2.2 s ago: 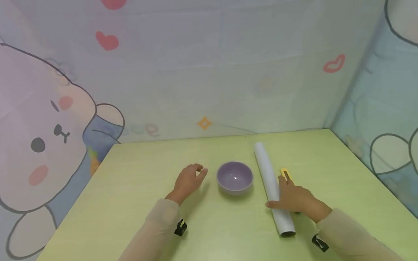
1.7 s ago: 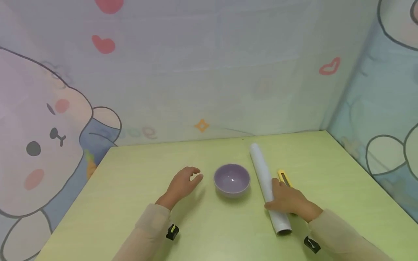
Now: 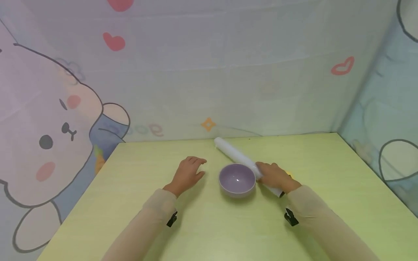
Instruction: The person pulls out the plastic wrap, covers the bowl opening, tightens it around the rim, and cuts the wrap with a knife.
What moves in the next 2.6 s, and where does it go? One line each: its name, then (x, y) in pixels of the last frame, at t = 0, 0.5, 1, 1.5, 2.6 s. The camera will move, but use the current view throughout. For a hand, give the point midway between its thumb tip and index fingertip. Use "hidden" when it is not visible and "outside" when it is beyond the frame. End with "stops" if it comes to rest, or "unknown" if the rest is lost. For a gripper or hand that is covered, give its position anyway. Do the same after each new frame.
roll of plastic wrap: (248, 165) (240, 164) (236, 163) stops
left hand: (204, 165) (210, 161) (213, 157) (215, 157) (207, 159)
right hand: (252, 170) (250, 167) (249, 164) (257, 169) (257, 160)

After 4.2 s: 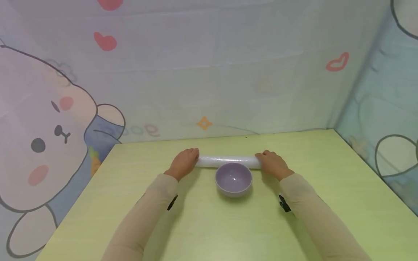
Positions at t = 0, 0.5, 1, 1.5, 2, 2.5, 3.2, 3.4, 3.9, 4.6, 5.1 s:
left hand: (195, 157) (197, 153) (196, 148) (196, 146) (196, 146) (196, 146) (197, 145) (197, 146) (210, 150) stops
right hand: (254, 158) (247, 158) (245, 159) (241, 158) (235, 159) (234, 159) (236, 153) (235, 152) (234, 152) (248, 159) (255, 158)

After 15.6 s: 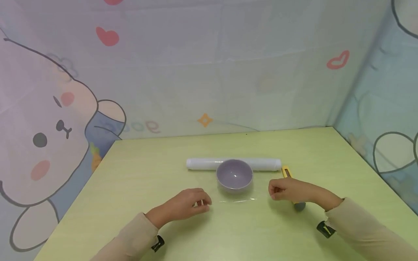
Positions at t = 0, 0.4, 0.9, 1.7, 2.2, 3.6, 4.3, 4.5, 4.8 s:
left hand: (208, 202) (209, 200) (205, 193) (208, 187) (210, 183) (214, 185) (208, 181) (207, 179) (208, 177)
right hand: (267, 192) (265, 191) (262, 189) (260, 187) (256, 183) (251, 185) (255, 180) (254, 178) (250, 176)

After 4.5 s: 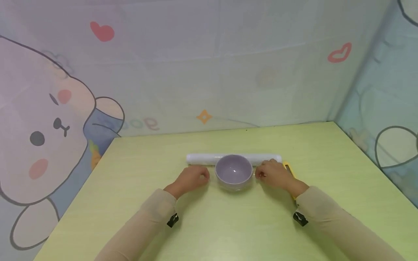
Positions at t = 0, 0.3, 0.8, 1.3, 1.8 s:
left hand: (207, 176) (208, 174) (213, 171) (217, 172) (219, 173)

